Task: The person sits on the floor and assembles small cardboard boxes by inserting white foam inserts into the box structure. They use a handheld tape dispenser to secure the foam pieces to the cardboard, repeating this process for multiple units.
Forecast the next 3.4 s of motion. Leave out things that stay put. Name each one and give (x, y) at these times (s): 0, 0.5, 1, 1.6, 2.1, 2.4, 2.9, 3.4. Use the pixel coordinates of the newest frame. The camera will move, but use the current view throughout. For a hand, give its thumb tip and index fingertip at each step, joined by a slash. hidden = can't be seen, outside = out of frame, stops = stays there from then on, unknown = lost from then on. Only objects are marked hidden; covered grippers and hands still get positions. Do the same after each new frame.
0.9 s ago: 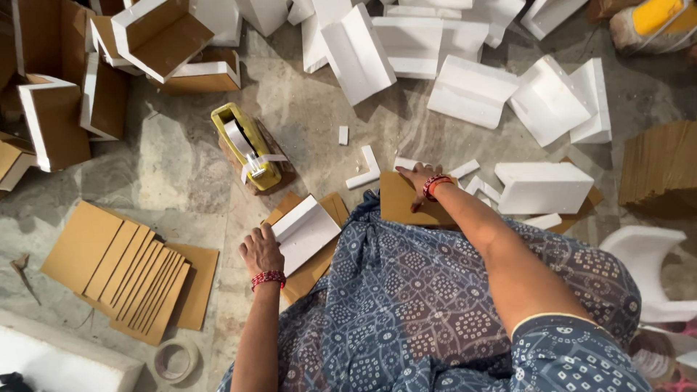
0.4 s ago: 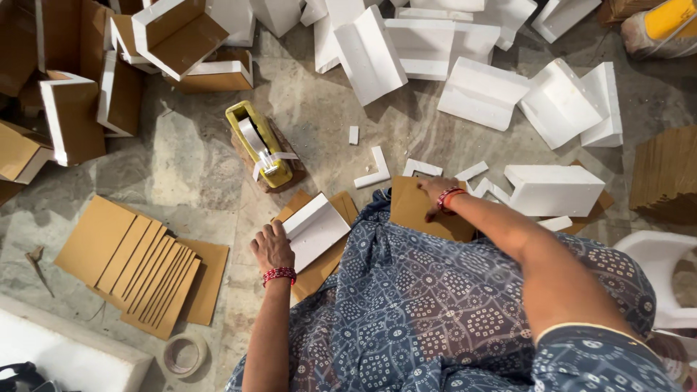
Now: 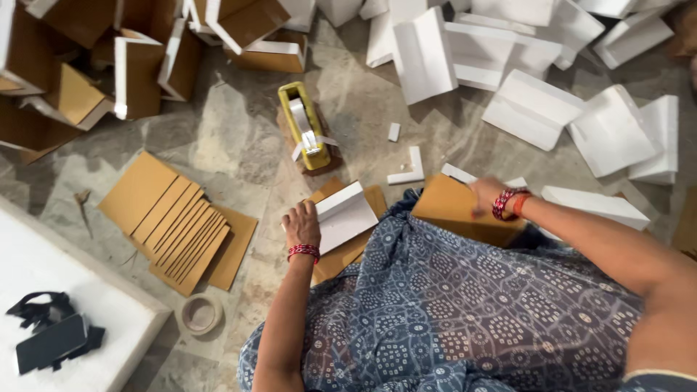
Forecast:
white L-shaped foam insert: (343, 216) (329, 205) (322, 202) (326, 202) (322, 204) (306, 212) (307, 205) (311, 204)
folded brown cardboard sheet: (463, 212) (334, 241) (330, 231) (336, 224) (336, 223) (327, 231) (327, 223) (329, 225)
left hand: (308, 215)/(307, 205) (321, 213)/(314, 202) (307, 222)/(307, 202) (310, 222)/(309, 203) (311, 213)/(311, 200) (321, 211)/(318, 197) (323, 206)/(323, 190) (321, 205)/(325, 189)
right hand: (470, 217)/(472, 195) (335, 222)/(333, 221) (326, 218)/(319, 215) (357, 212)/(361, 181) (351, 194)/(333, 172) (336, 195)/(330, 191) (312, 143)/(322, 146) (350, 212)/(353, 216)

